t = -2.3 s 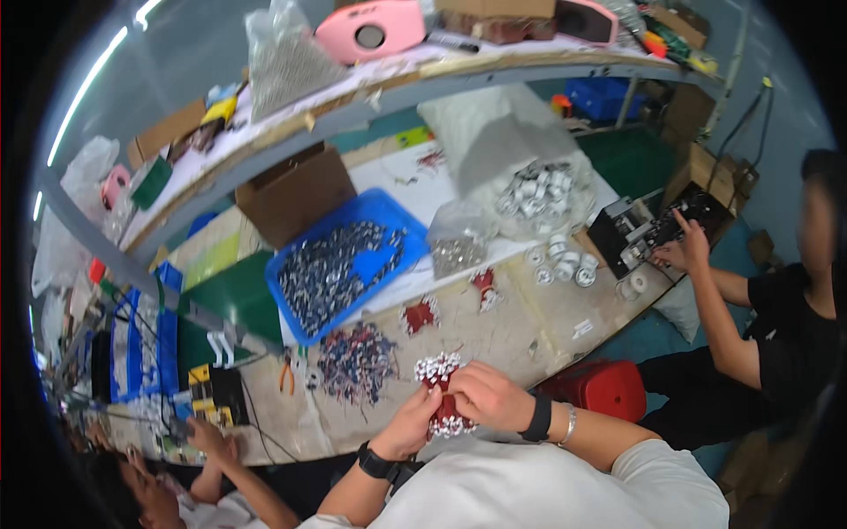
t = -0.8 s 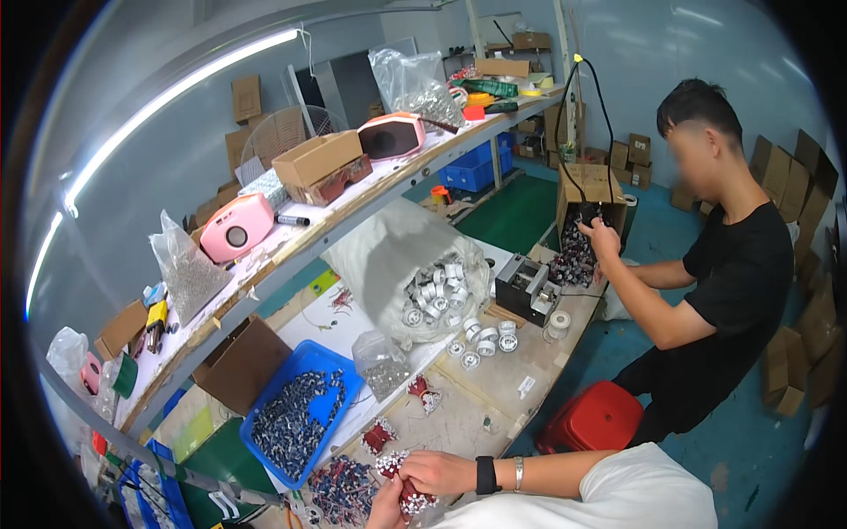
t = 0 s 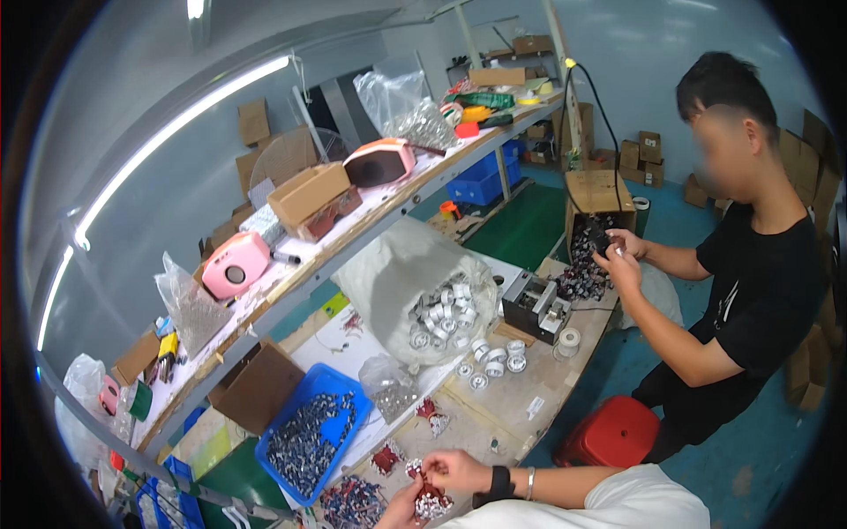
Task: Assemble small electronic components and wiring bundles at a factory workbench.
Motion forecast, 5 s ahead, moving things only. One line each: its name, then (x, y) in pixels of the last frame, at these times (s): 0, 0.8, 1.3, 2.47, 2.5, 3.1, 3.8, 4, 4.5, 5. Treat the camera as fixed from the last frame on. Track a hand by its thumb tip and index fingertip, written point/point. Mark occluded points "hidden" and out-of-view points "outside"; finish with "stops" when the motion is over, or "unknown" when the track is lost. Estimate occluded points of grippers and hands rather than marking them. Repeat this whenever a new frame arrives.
bundle of red wires with white connectors: (426, 491) (435, 495) (427, 499) (473, 503) (473, 502) (459, 498) (451, 493) (437, 503) (429, 513) (447, 512)
yellow rubber band: hidden hidden hidden hidden hidden hidden hidden (463, 490) (445, 507) hidden
left hand: (419, 477)/(436, 483) (444, 517)/(448, 506) (429, 501)/(430, 501) (471, 526)/(469, 524) (470, 523)/(468, 522) (461, 508)/(461, 500) (449, 505)/(448, 503) (441, 513)/(443, 507) (429, 518)/(431, 514) (448, 524)/(449, 520)
right hand: (428, 478)/(422, 474) (447, 498)/(444, 499) (446, 481)/(448, 482) (497, 468)/(499, 471) (499, 467)/(499, 471) (444, 476)/(428, 480) (498, 468)/(496, 476) (483, 466)/(496, 470) (441, 488)/(441, 487) (417, 491)/(413, 499)

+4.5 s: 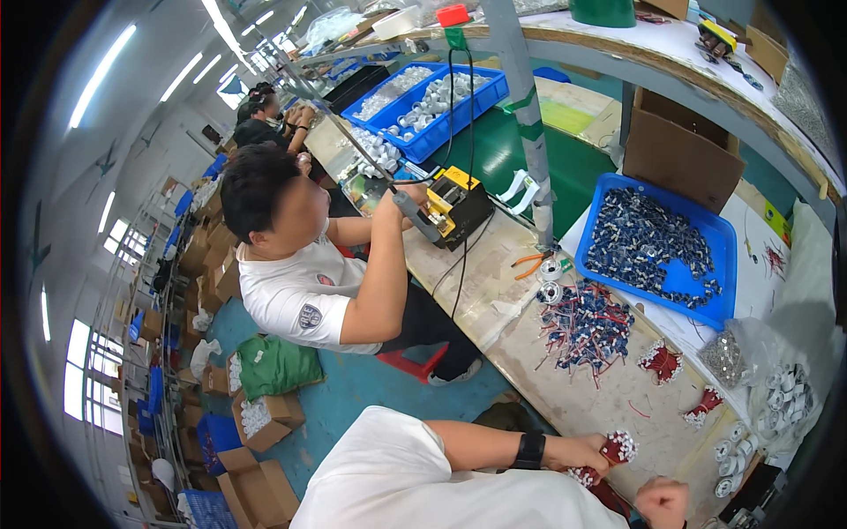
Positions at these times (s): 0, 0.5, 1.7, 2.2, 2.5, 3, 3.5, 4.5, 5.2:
bundle of red wires with white connectors: (605, 458) (602, 477) (651, 386) (657, 385) (658, 382) stops
yellow rubber band: (619, 499) hidden (666, 478) (652, 475) (651, 453) (671, 416) (686, 378) hidden hidden
single red wire with white plugs: hidden hidden hidden hidden hidden hidden (631, 387) (647, 429) (651, 425)
left hand: (604, 475)/(607, 473) (593, 493)/(597, 491) (640, 391)/(643, 386) (643, 391)/(660, 377) (643, 389)/(657, 374) (584, 401)/(585, 392) (629, 377)/(625, 380) (643, 283)/(640, 277) (637, 281)/(640, 273)
right hand: (646, 499)/(645, 492) (643, 465)/(634, 461) (673, 480)/(668, 479) (652, 477)/(649, 476) (654, 455)/(651, 455) (691, 396)/(691, 393) (640, 421)/(641, 419) (645, 433)/(645, 436) (645, 426)/(644, 427)

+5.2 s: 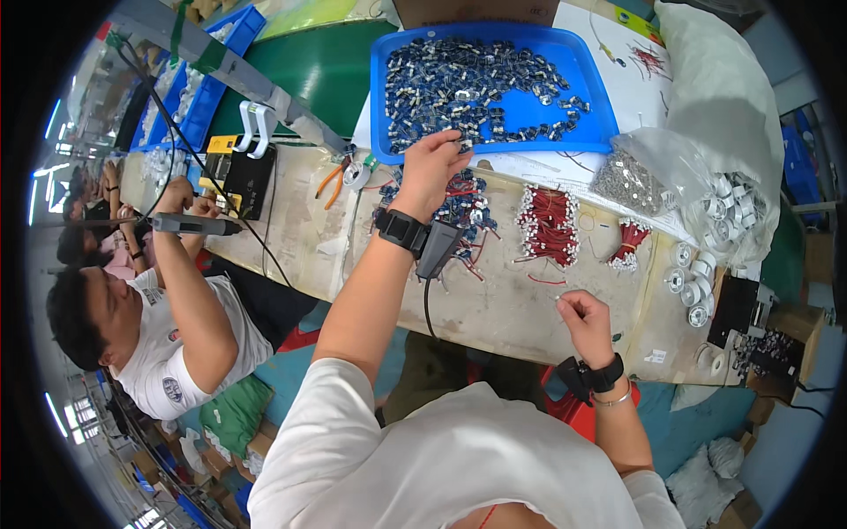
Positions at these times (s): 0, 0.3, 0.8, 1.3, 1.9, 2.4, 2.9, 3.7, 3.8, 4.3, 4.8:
single red wire with white plugs: (565, 300) (548, 309) (564, 350) (573, 406) (578, 422) (593, 427) (608, 431) (596, 428) (599, 426) hidden hidden
small blue circuit board: (463, 144) (480, 196) (517, 335) (557, 394) (554, 399) (567, 403) (589, 408) (574, 402) (578, 401) (608, 406) (619, 405)
left hand: (454, 141)/(455, 130) (430, 98)/(427, 93) (514, 316)/(519, 305) (551, 400)/(565, 380) (550, 405)/(561, 391) (561, 410)/(573, 395) (584, 413)/(597, 402) (570, 408)/(580, 394) (572, 407)/(582, 395) (602, 413)/(612, 401) (618, 414)/(621, 397)
right hand: (558, 305)/(558, 306) (544, 316)/(544, 315) (562, 357)/(562, 351) (571, 411)/(572, 409) (577, 433)/(581, 426) (576, 431)/(576, 425) (600, 443)/(603, 438) (592, 439)/(594, 431) (592, 437)/(594, 429) (605, 427)/(605, 424) (612, 419)/(611, 417)

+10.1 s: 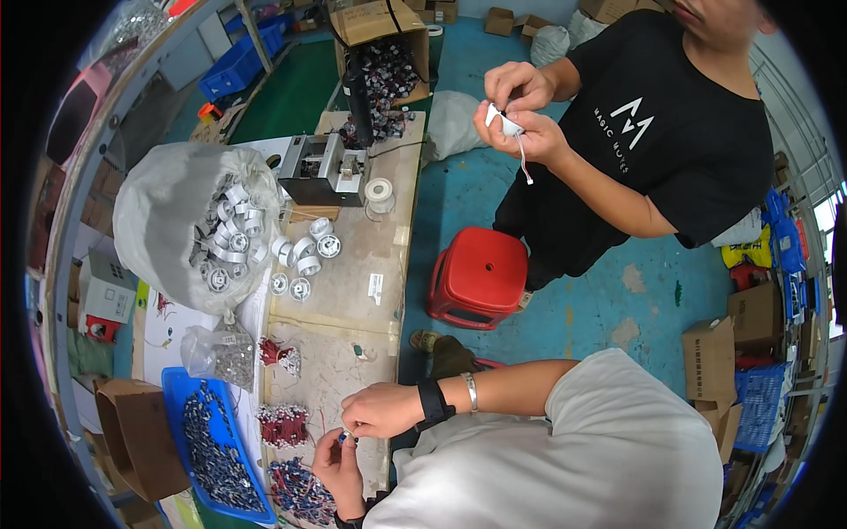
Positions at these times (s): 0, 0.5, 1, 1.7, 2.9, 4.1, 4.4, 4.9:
single red wire with white plugs: (348, 432) (350, 435) (350, 433) hidden (351, 466) (331, 524) (332, 515) (346, 488)
small blue circuit board: (343, 438) (345, 440) (344, 438) (347, 439) (348, 468) (330, 525) (331, 516) (345, 490)
left hand: (349, 439)/(343, 433) (351, 441)/(344, 434) (351, 440)/(346, 433) (353, 441)/(345, 433) (354, 470)/(346, 464) (337, 526)/(322, 525) (337, 519)/(322, 514) (352, 495)/(342, 487)
right hand: (362, 433)/(365, 430) (362, 437)/(365, 431) (366, 434)/(365, 431) (361, 435)/(365, 431) (360, 467)/(358, 463) (340, 521)/(337, 521) (340, 514)/(338, 513) (353, 492)/(356, 489)

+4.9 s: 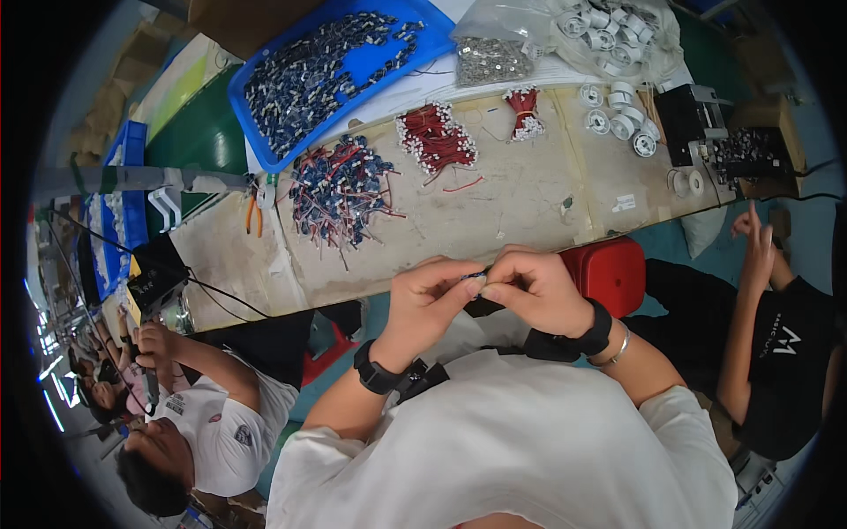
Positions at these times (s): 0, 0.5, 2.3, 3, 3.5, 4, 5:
single red wire with white plugs: (486, 279) (447, 229) hidden hidden hidden hidden hidden
small blue circuit board: (476, 276) (421, 238) hidden hidden hidden hidden hidden
red plastic stool: (488, 311) (488, 311) (500, 326) (538, 377) hidden hidden hidden
left hand: (473, 289)/(479, 272) (414, 231)/(417, 227) (451, 345)/(451, 350) (459, 276)/(458, 269) (445, 275)/(446, 267) (406, 296)/(407, 288) (343, 187)/(338, 193)
right hand: (487, 292)/(493, 292) (490, 206)/(491, 206) (550, 337)/(549, 335) (574, 293)/(572, 284) (548, 269)/(543, 260) (533, 254)/(528, 246) (522, 288)/(522, 285)

